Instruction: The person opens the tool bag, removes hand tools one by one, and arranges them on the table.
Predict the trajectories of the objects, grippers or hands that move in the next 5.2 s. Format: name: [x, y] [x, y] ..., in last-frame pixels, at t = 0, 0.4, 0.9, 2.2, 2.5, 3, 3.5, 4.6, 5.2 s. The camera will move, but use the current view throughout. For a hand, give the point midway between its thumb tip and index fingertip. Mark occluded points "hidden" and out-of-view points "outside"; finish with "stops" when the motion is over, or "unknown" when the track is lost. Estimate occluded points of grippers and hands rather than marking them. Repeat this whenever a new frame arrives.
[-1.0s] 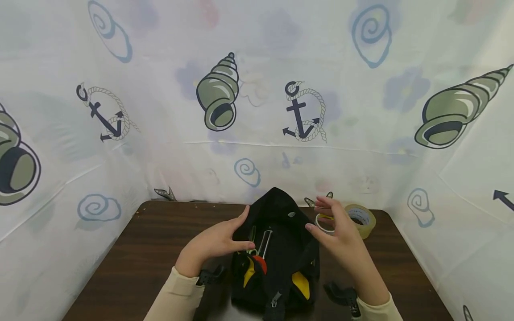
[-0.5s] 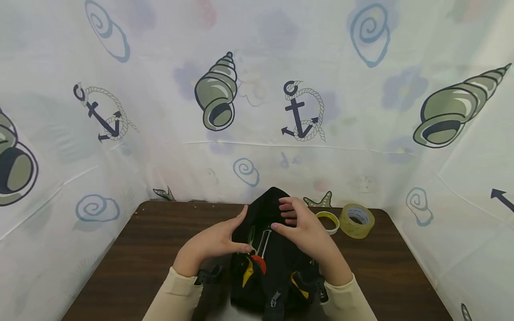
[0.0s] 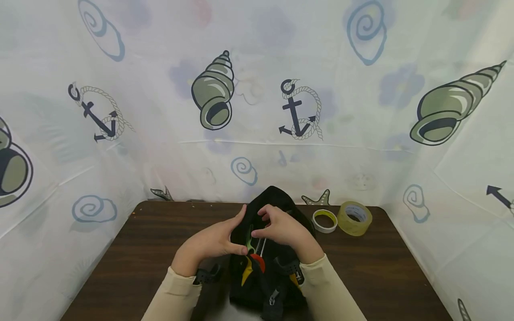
orange tape roll: [257, 263] [257, 263] [257, 252] [258, 241] [263, 232] [283, 218] [314, 204] [397, 205] [389, 228]
right hand: [249, 224] [247, 244] [248, 251] [256, 234] [261, 226] [283, 213] [316, 205] [398, 207] [388, 228]

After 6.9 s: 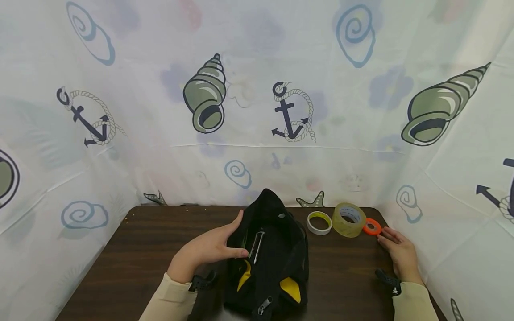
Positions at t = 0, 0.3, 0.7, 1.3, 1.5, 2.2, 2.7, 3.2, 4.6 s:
right hand: [374, 231] [376, 228] [375, 222] [367, 208] [359, 207] [323, 215] [277, 223] [256, 217] [251, 234]

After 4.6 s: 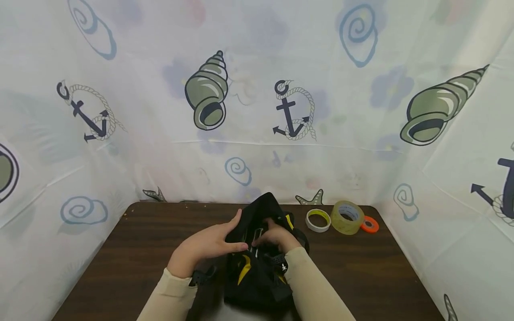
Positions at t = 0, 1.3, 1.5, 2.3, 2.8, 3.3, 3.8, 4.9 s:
black and silver utility knife: [256, 243] [257, 241] [256, 240] [260, 230] [280, 214] [294, 217] [313, 225] [323, 259]
right hand: [251, 231] [248, 240] [248, 241] [254, 222] [278, 204] [294, 203] [315, 212] [318, 245]

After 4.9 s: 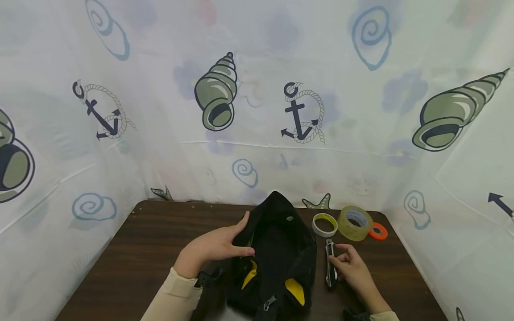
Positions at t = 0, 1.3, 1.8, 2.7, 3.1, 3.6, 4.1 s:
right hand: [324, 249] [324, 251] [326, 249] [316, 234] [296, 230] [275, 224] [259, 216]

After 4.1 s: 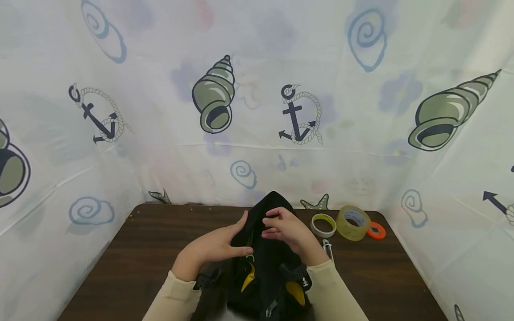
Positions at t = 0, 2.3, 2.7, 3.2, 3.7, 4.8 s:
light green scissors: [250, 256] hidden [257, 244] [262, 248] [270, 235] [317, 226]

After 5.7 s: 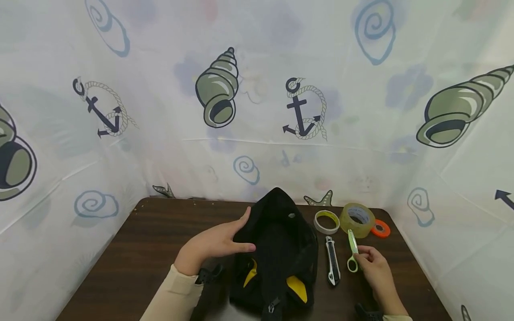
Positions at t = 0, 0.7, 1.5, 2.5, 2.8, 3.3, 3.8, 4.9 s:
light green scissors: [354, 251] [353, 262] stops
right hand: [348, 250] [348, 262] [351, 257] [307, 235] [294, 228] [267, 221] [251, 219] [260, 229]

